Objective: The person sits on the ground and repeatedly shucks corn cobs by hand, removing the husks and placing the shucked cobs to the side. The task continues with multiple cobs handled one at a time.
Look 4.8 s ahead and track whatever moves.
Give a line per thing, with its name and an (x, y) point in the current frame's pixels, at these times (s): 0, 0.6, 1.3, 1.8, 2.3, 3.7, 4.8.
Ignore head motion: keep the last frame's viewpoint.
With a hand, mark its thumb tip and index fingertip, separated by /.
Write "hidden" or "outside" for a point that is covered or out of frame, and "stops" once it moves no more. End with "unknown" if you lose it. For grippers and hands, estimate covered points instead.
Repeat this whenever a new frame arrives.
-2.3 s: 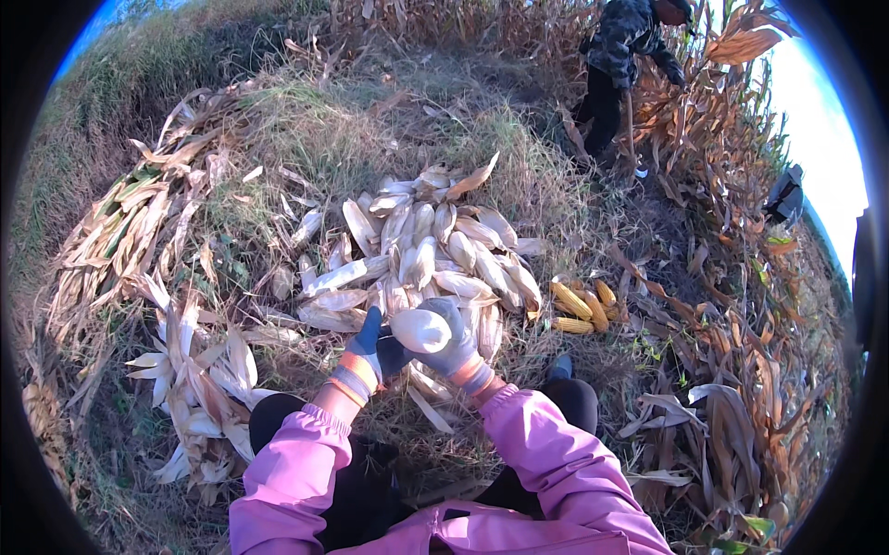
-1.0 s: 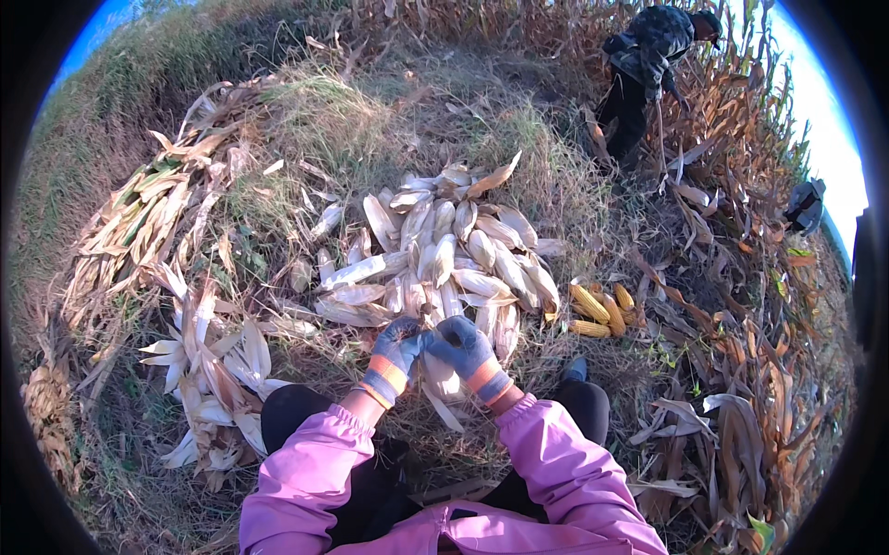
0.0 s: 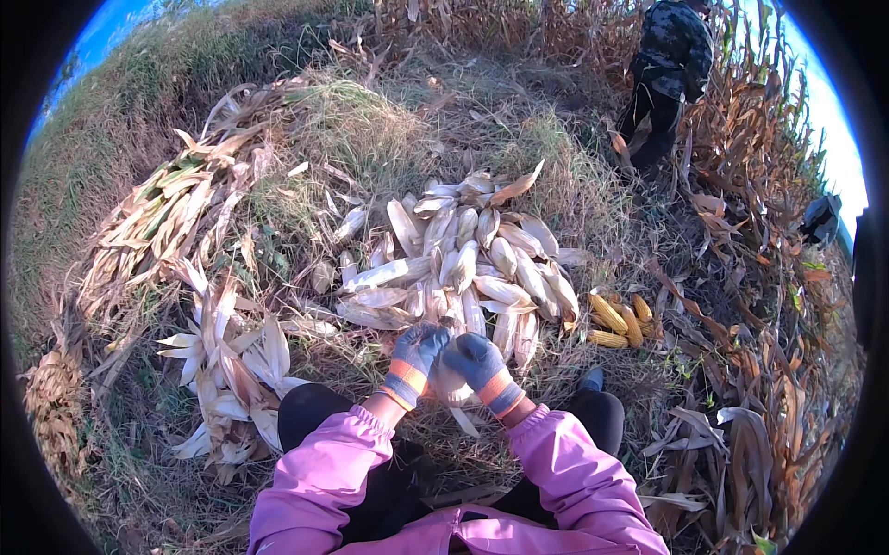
yellow corn cob: (444, 372) (449, 370) (439, 370) (401, 345) (406, 348) (444, 348) (450, 352)
left hand: (443, 332)/(442, 333) (435, 326)/(434, 325) (414, 319)/(417, 321) (354, 297)/(362, 301) (357, 295)/(365, 306) (410, 306)/(429, 313) (430, 316)/(441, 317)
right hand: (447, 358)/(454, 356) (449, 355)/(456, 345) (433, 368)/(435, 359) (438, 398)/(438, 390) (443, 400)/(442, 393) (451, 373)/(467, 352) (447, 376)/(465, 351)

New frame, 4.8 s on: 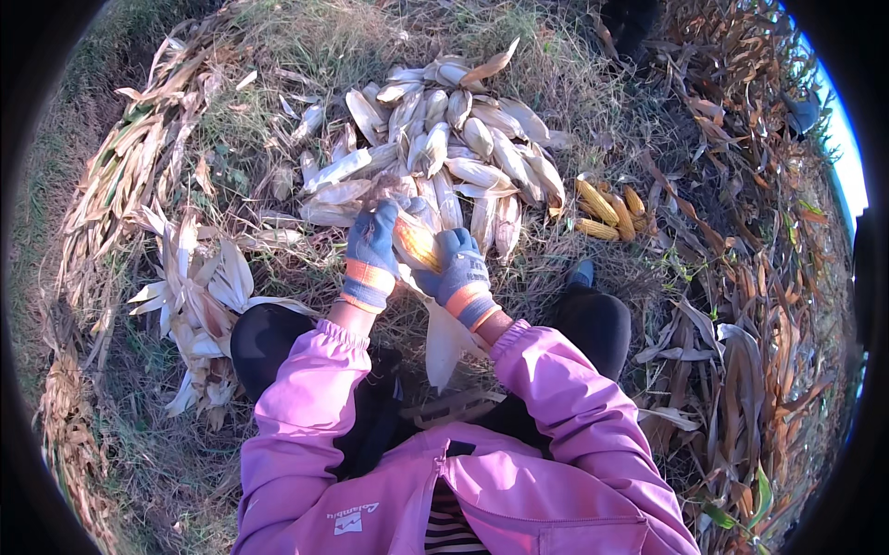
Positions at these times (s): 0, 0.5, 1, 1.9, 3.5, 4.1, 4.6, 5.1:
yellow corn cob: (418, 243) (415, 240) (440, 247) (462, 221) (424, 251) (436, 244) (465, 217) (488, 216)
left hand: (389, 203)/(403, 203) (385, 209)/(392, 210) (390, 212)/(401, 216) (359, 211)/(357, 226) (401, 223)/(406, 223) (377, 220)/(393, 227) (339, 232)/(348, 236) (341, 212)/(348, 214)
right hand: (418, 272)/(436, 242) (422, 270)/(445, 238) (421, 268)/(446, 233) (475, 212)/(480, 201) (416, 262)/(428, 238) (422, 252)/(437, 231) (493, 203)/(494, 196) (507, 200)/(513, 194)

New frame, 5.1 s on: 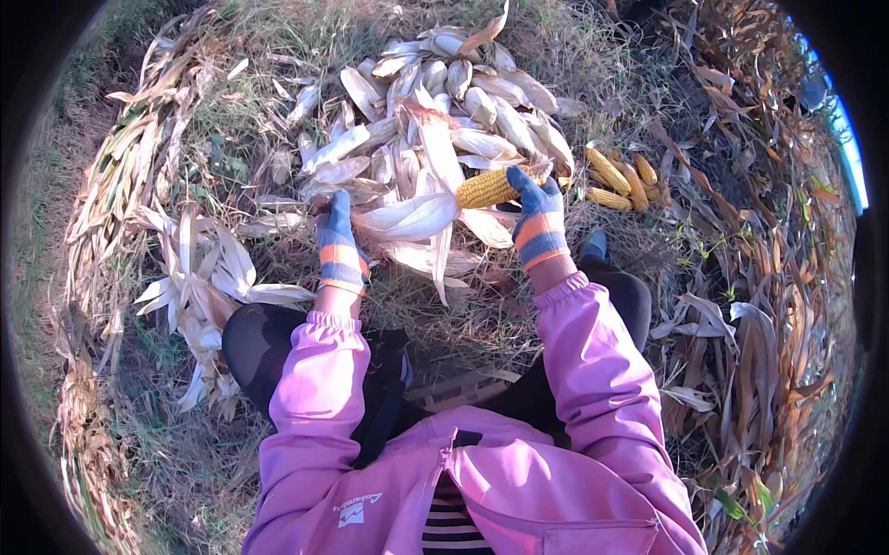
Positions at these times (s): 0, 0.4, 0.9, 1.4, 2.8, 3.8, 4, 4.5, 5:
yellow corn cob: (493, 187) (498, 187) (470, 204) (466, 205) (457, 223) (437, 230) (469, 209) (477, 214) (476, 215)
left hand: (338, 192)/(346, 193) (338, 187)/(302, 178) (463, 245)/(446, 197) (457, 250)/(444, 214) (455, 254)/(445, 234) (439, 236)/(442, 228) (456, 237)/(458, 226) (471, 255)/(462, 236) (469, 259)/(458, 232)
right hand: (513, 169)/(519, 163) (502, 172)/(518, 169) (463, 194)/(481, 179) (468, 190)/(477, 178) (446, 214)/(469, 188) (424, 235)/(440, 200) (460, 195)/(477, 172) (478, 183)/(490, 170) (480, 183)/(492, 173)

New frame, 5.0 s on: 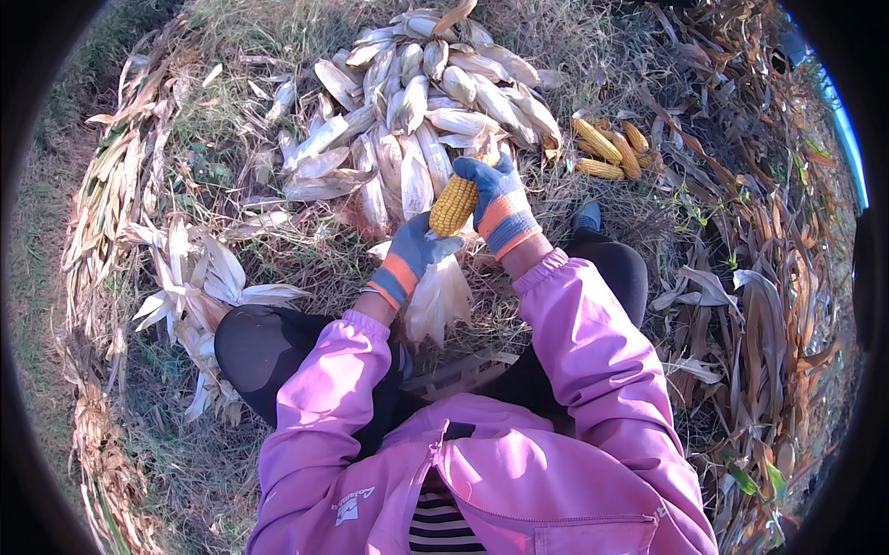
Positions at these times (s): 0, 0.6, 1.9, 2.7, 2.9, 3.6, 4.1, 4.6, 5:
yellow corn cob: (460, 196) (459, 201) (468, 202) (458, 204) (462, 201) (628, 133) (594, 141) stops
bunch of pale corn husk: hidden hidden hidden (451, 276) (449, 276) (267, 237) (223, 292) (259, 239) (286, 220)
left hand: (457, 241)/(444, 215) (466, 244)/(460, 228) (461, 249)/(457, 234) (459, 254)/(453, 256) (462, 252)/(452, 256) (278, 199)/(261, 192) (221, 267)/(198, 233) (237, 228)/(222, 203) (239, 245)/(230, 222)
right hand: (459, 162)/(472, 151) (447, 168)/(461, 152) (476, 151)/(473, 150) (479, 151)/(476, 155) (480, 149)/(476, 154) (647, 103)/(658, 117) (433, 217)/(433, 213) (393, 223)/(396, 213) (332, 209)/(335, 189)

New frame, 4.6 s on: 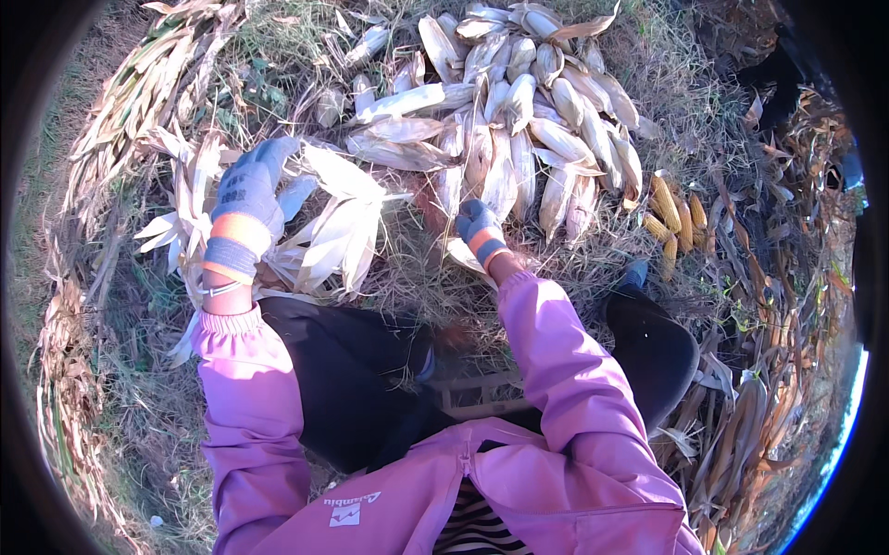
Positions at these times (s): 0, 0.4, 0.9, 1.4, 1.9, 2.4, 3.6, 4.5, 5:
bunch of pale corn husk: (344, 215) (354, 186) (290, 271) (304, 287) (301, 251) (301, 251) (301, 251) (301, 251) hidden
long corn ear in husk: (397, 153) (397, 153) (397, 153) (397, 153) (397, 153) (397, 153) (399, 152) (401, 144) (475, 181)
pale corn ear in husk: hidden hidden (302, 170) (302, 170) (302, 170) (318, 178) (524, 192) stops
left hand: (301, 182)/(288, 144) (294, 202)/(287, 169) (316, 225)/(318, 191) (324, 313)/(310, 278) (292, 254)/(291, 213) (315, 171)/(312, 182) (359, 148)/(360, 135) (359, 105)/(368, 100) (457, 130)/(460, 128)
right hand: (458, 218)/(463, 208) (402, 184)/(408, 162) (316, 278)/(316, 245) (343, 290)/(339, 267) (378, 273)/(375, 259) (392, 277)/(387, 266) (446, 253)/(448, 243) (449, 212)/(469, 182) (478, 246)/(500, 196)

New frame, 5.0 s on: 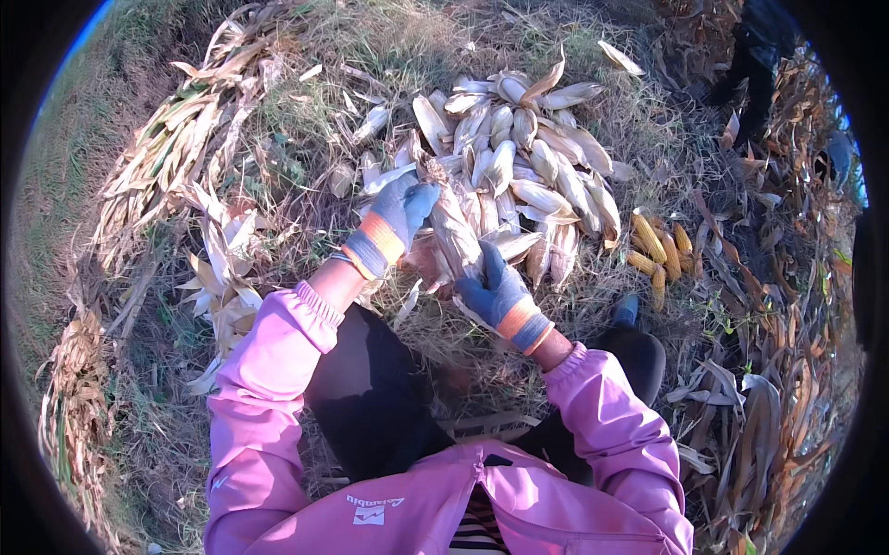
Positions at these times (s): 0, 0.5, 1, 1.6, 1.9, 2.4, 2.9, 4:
long corn ear in husk: (454, 233) (482, 234) (485, 233) (501, 239) (506, 246) (519, 243) (525, 250) (514, 257)
left hand: (433, 193)/(437, 191) (467, 199)/(472, 201) (462, 199)/(473, 199) (493, 210)/(497, 209) (501, 215)/(510, 213) (481, 203)/(490, 199) (486, 225)/(490, 229) (517, 274)/(504, 246)
right hand: (459, 284)/(476, 244) (490, 288)/(503, 253) (488, 285)/(492, 252) (498, 247)/(522, 224) (521, 228)/(527, 222) (571, 221)/(569, 213) (584, 225)/(575, 221) (544, 232)/(543, 218)

